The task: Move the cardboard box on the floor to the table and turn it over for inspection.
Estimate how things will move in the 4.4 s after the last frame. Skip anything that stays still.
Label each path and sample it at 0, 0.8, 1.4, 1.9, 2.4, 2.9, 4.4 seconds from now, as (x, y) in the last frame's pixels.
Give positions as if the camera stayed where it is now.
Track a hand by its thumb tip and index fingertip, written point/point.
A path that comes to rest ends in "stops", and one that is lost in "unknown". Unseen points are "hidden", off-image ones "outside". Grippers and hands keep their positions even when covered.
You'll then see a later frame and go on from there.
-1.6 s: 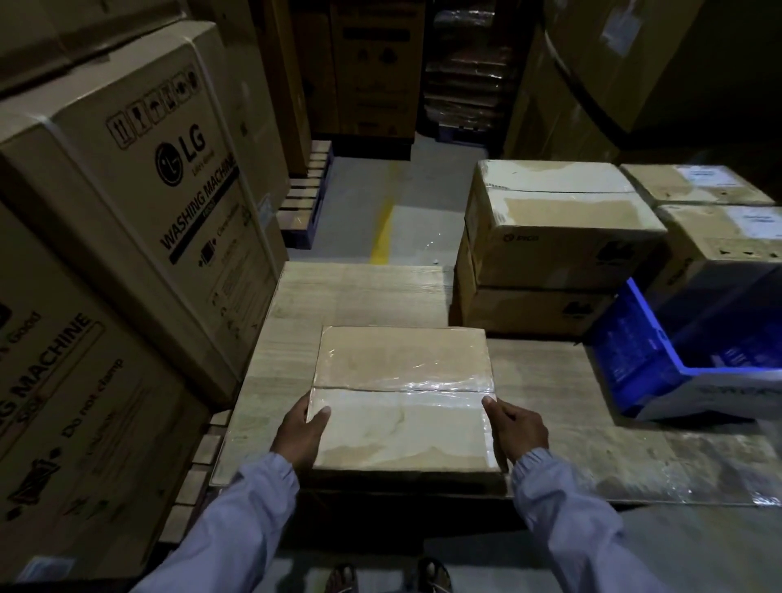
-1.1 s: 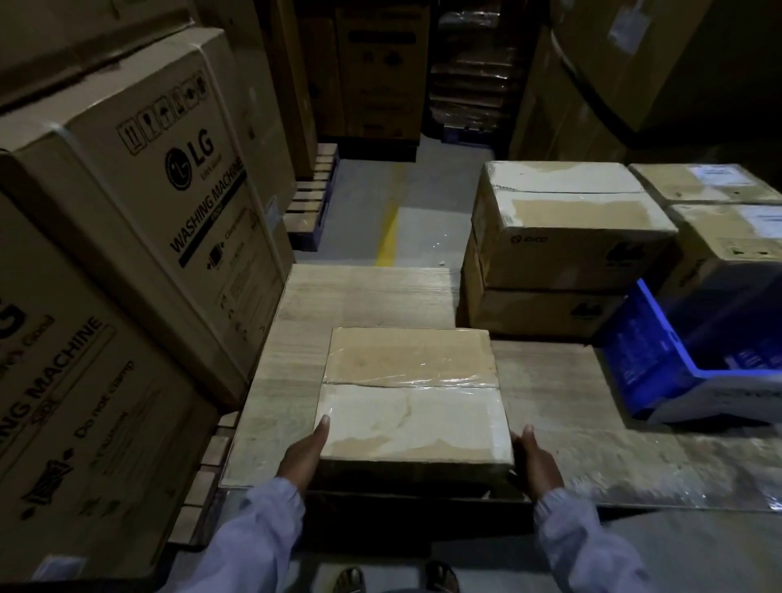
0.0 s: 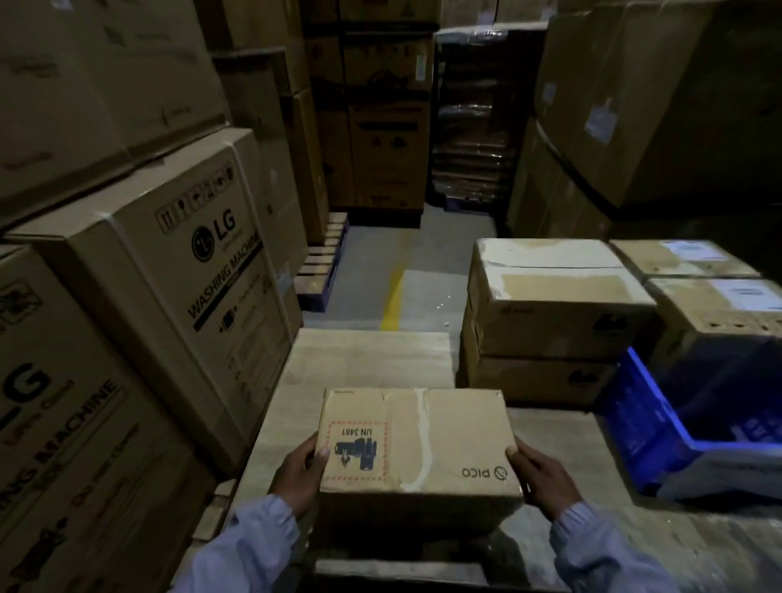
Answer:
taped PICO cardboard box: (418, 462) (413, 453) (444, 435) (428, 442) (415, 441) (414, 423) (416, 439)
left hand: (334, 445)/(339, 443) (323, 446)/(334, 460) (359, 466)/(362, 467) (397, 421)/(365, 388) (340, 433)/(350, 409) (334, 443)/(340, 409) (345, 462)/(340, 442)
right hand: (505, 451)/(499, 437) (508, 451)/(492, 458) (453, 428)/(473, 371) (419, 459)/(433, 392) (462, 485)/(485, 425) (447, 451)/(480, 389) (480, 454)/(501, 402)

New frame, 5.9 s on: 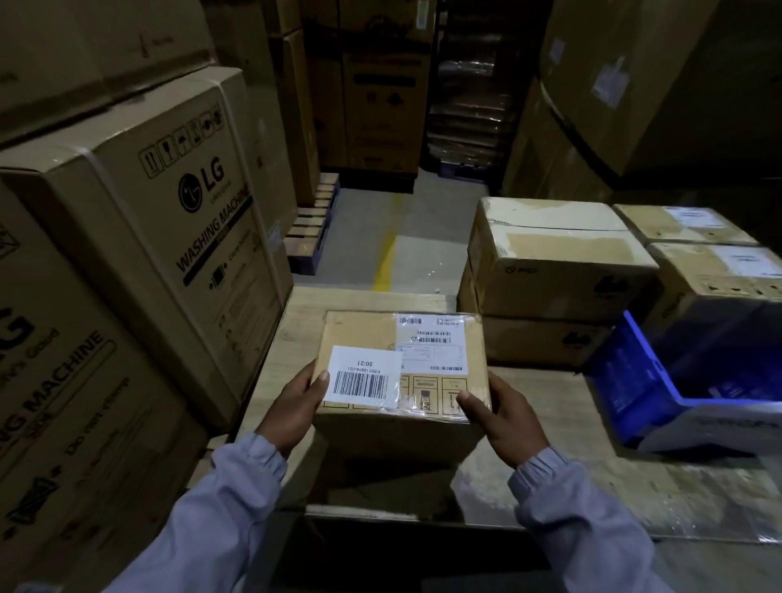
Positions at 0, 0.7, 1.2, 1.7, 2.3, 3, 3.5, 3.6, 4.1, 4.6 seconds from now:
taped PICO cardboard box: (401, 385) (412, 418) (417, 419) (419, 417) (418, 416) (407, 425) (401, 420) stops
left hand: (329, 374)/(336, 361) (318, 431)/(348, 443) (349, 429)/(338, 427) (384, 377)/(384, 329) (352, 428)/(326, 399) (362, 457)/(353, 410) (368, 453)/(356, 431) (371, 436)/(362, 402) (376, 397)/(366, 365) (371, 378)/(359, 344)
right hand: (457, 395)/(462, 376) (478, 455)/(477, 468) (474, 482)/(477, 504) (443, 501)/(437, 512) (477, 465)/(479, 447) (432, 471)/(454, 433) (431, 458)/(446, 449) (426, 444)/(445, 423) (432, 407)/(449, 384) (449, 392)/(471, 369)

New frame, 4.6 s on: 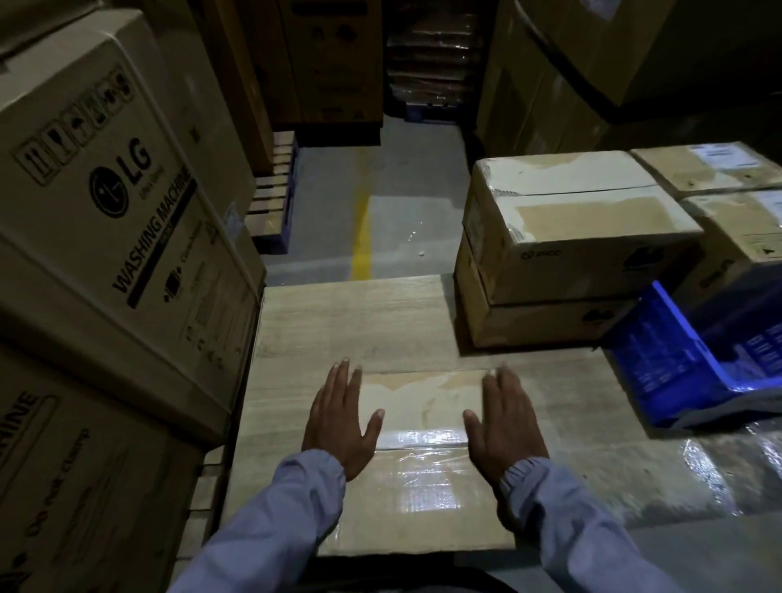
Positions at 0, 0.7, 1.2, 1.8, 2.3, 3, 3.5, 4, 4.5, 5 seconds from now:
taped PICO cardboard box: (419, 461) (426, 471) (413, 459) (417, 455) (417, 455) (417, 455) (421, 470) stops
left hand: (377, 409)/(355, 367) (317, 386)/(318, 385) (316, 462)/(297, 437) (378, 488)/(362, 439) (371, 443)/(340, 389) (357, 413)/(329, 369) (301, 416)/(317, 448) (319, 469)/(320, 489) (350, 538)/(331, 529) (392, 549)/(363, 495)
right hand: (470, 412)/(491, 378) (542, 396)/(530, 410) (533, 462)/(525, 462) (466, 476)/(458, 444) (447, 431)/(441, 398) (449, 406)/(453, 361) (514, 394)/(505, 420) (540, 441)/(532, 450) (536, 520)/(533, 493) (482, 528)/(469, 487)

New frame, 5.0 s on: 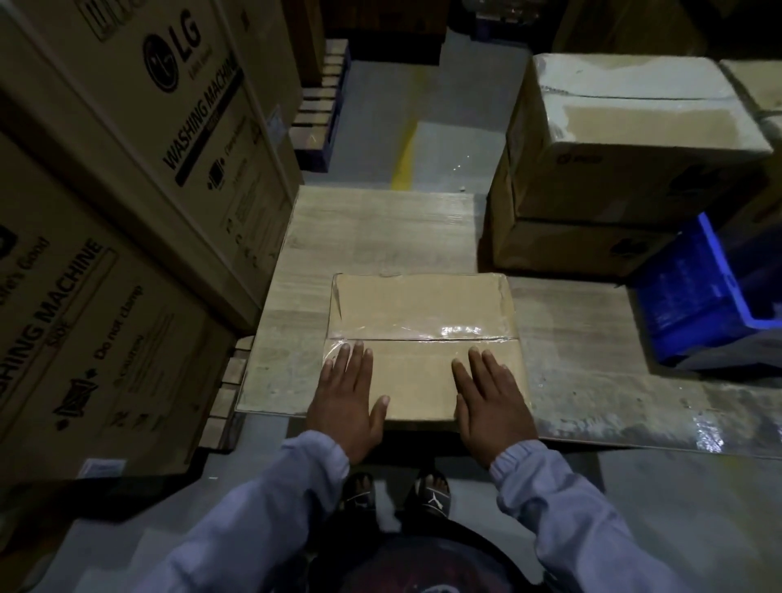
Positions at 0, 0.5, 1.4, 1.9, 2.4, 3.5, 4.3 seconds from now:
taped PICO cardboard box: (423, 348) (423, 348) (423, 348) (427, 364) (437, 322) (440, 341) (440, 341)
left hand: (382, 400)/(364, 359) (391, 365)/(372, 323) (347, 300)/(314, 289) (333, 308)/(330, 333) (347, 286)/(347, 307) (396, 333)/(366, 287) (410, 325)/(396, 284)
right hand: (464, 400)/(460, 369) (453, 368)/(459, 340) (474, 301)/(512, 281) (499, 312)/(510, 328) (542, 292)/(542, 312) (430, 344)/(448, 302) (494, 330)/(524, 294)

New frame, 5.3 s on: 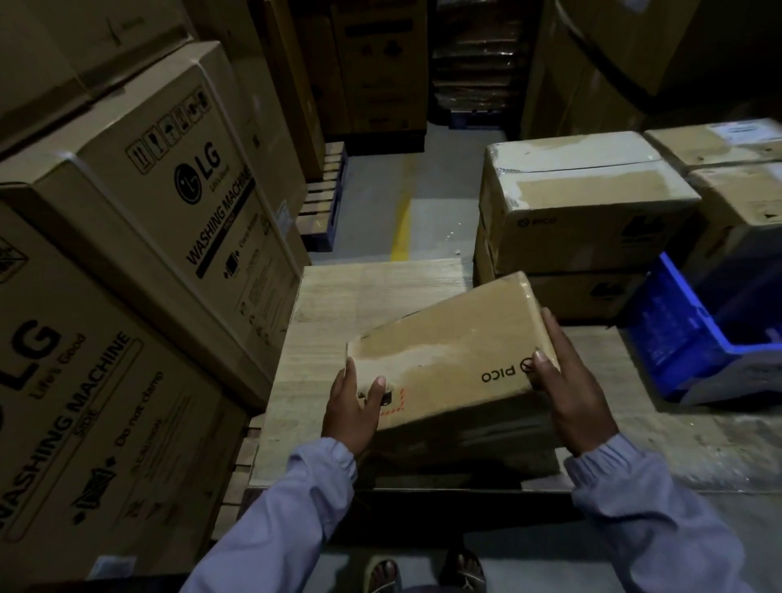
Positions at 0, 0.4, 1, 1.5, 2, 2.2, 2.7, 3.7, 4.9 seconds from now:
taped PICO cardboard box: (448, 373) (433, 369) (406, 374) (378, 386) (378, 382) (378, 382) (376, 383) (392, 390) (389, 410)
left hand: (382, 373)/(352, 355) (374, 339)/(373, 335) (338, 353)/(323, 326) (310, 365)/(293, 328) (339, 356)/(332, 330) (351, 348)/(337, 308) (323, 343)/(300, 318) (327, 356)/(319, 346) (344, 402)/(336, 357)
right hand: (536, 349)/(545, 306) (447, 352)/(432, 313) (457, 362)/(470, 328) (402, 369)/(408, 342) (387, 347)/(393, 318) (394, 337)/(403, 298) (440, 353)/(453, 306) (410, 395)/(410, 351) (420, 380)/(443, 337)

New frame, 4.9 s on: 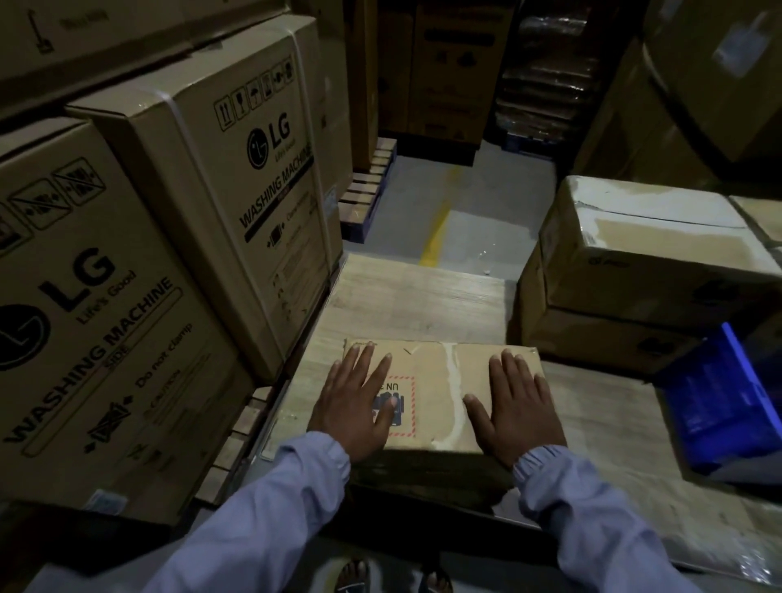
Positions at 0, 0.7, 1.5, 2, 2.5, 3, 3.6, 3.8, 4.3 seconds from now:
taped PICO cardboard box: (434, 416) (443, 412) (471, 384) (440, 383) (425, 391) (427, 392) (424, 390) (426, 390) (437, 381)
left hand: (393, 398)/(387, 351) (387, 381)/(373, 335) (378, 394)/(375, 387) (375, 339)/(364, 324) (364, 362)/(379, 335) (388, 341)/(393, 308) (374, 310)/(350, 307) (369, 308)/(370, 338) (379, 306)/(368, 330)
right hand: (472, 393)/(496, 356) (503, 377)/(529, 345) (564, 369)/(558, 334) (464, 390)/(449, 351) (446, 390)/(450, 355) (446, 363)/(449, 318) (477, 322)/(500, 299) (488, 317)/(486, 331) (514, 327)/(516, 334)

